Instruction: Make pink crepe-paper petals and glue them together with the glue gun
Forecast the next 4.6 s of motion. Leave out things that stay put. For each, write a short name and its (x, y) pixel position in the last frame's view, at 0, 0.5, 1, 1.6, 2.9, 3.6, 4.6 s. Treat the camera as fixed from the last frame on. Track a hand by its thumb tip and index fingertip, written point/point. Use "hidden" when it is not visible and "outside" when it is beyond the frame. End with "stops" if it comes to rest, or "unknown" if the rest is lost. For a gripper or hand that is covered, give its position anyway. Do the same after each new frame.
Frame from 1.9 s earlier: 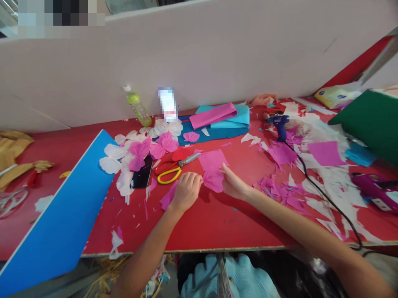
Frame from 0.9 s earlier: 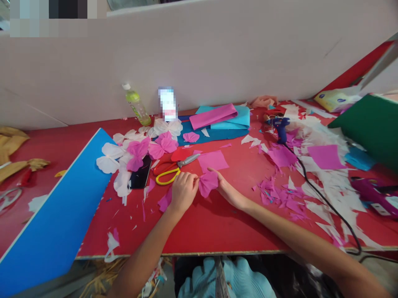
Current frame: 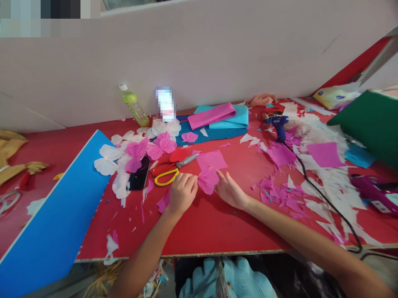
left hand: (195, 180)/(198, 179) (198, 179)/(198, 181) (197, 179)/(198, 181) (196, 178)/(198, 180) (198, 186)/(198, 187) (198, 186)/(200, 189) (198, 186)/(199, 190)
right hand: (224, 170)/(206, 168) (221, 181)/(210, 166) (222, 177)/(208, 167) (227, 167)/(208, 165) (207, 191)/(202, 183) (208, 189)/(203, 181) (210, 184)/(211, 186)

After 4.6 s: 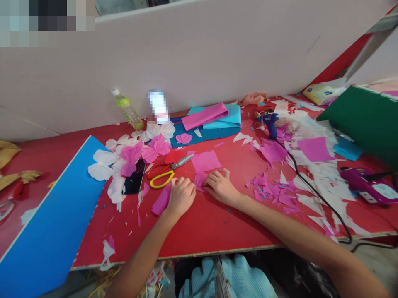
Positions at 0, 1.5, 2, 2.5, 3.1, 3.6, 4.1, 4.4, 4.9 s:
left hand: (193, 187)/(194, 191) (193, 188)/(194, 192) (193, 187)/(194, 191) (193, 187)/(194, 191) (193, 188)/(195, 192) (191, 190)/(195, 192) (186, 180)/(191, 181) (177, 155)/(181, 153) (179, 142)/(180, 142)
right hand: (205, 184)/(206, 186) (203, 185)/(206, 188) (206, 184)/(209, 187) (209, 184)/(212, 186) (211, 179)/(212, 182) (205, 189)/(199, 185) (205, 190)/(199, 186) (206, 187)/(200, 183) (208, 181)/(202, 179)

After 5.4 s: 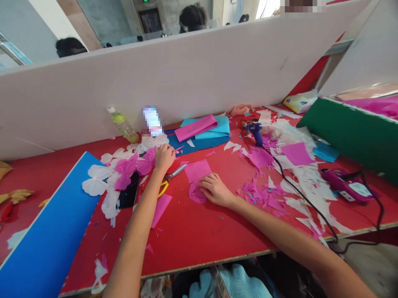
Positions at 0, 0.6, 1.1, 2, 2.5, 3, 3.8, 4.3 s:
small pink crepe-paper petal: (179, 162) (182, 185) (182, 191) stops
left hand: (174, 151)/(175, 152) (185, 193)/(186, 195) (180, 200)/(185, 195) (183, 202)/(189, 195) (183, 202)/(191, 194) (181, 202)/(190, 193) (182, 202)/(191, 196) (183, 202)/(191, 197)

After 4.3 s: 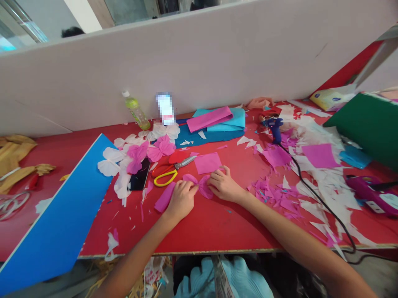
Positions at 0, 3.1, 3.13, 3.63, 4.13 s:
large pink crepe-paper petal: (206, 186) (211, 197) stops
blue glue gun: (274, 126) (271, 126) (271, 127) (254, 150) (232, 172)
left hand: (191, 192)/(198, 187) (188, 203)/(204, 193) (188, 203)/(204, 193) (176, 198)/(188, 191) (167, 195)/(177, 189)
right hand: (209, 184)/(210, 186) (267, 140)/(271, 139) (266, 141)/(270, 140) (251, 165)/(250, 165) (238, 184)/(231, 180)

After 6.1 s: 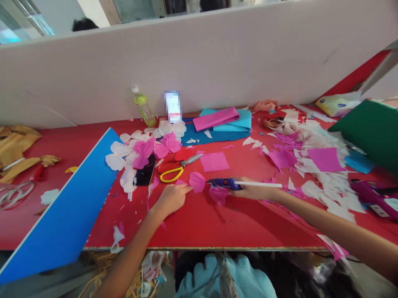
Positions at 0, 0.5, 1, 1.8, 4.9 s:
blue glue gun: (225, 184) (225, 184) (225, 183) (224, 184) (283, 137)
right hand: (228, 193)/(216, 182) (227, 194)/(213, 181) (228, 193)/(213, 181) (226, 194)/(213, 182) (282, 146)/(293, 140)

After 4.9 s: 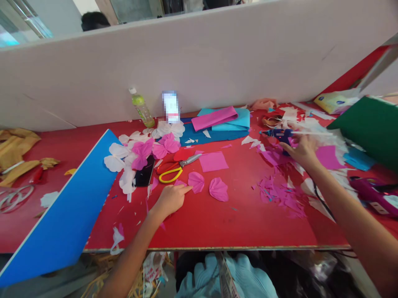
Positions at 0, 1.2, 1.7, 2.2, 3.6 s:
large pink crepe-paper petal: (218, 190) (214, 183) stops
yellow and red handled scissors: (178, 166) (178, 166) (178, 166) (178, 167) (173, 191)
left hand: (181, 193)/(192, 187) (172, 178)/(179, 174) (171, 179)/(179, 175) (165, 176)/(171, 171) (158, 195)/(161, 193)
right hand: (281, 144)/(291, 139) (215, 182)/(215, 183) (212, 180)/(215, 183) (212, 182)/(215, 184) (214, 186)/(215, 184)

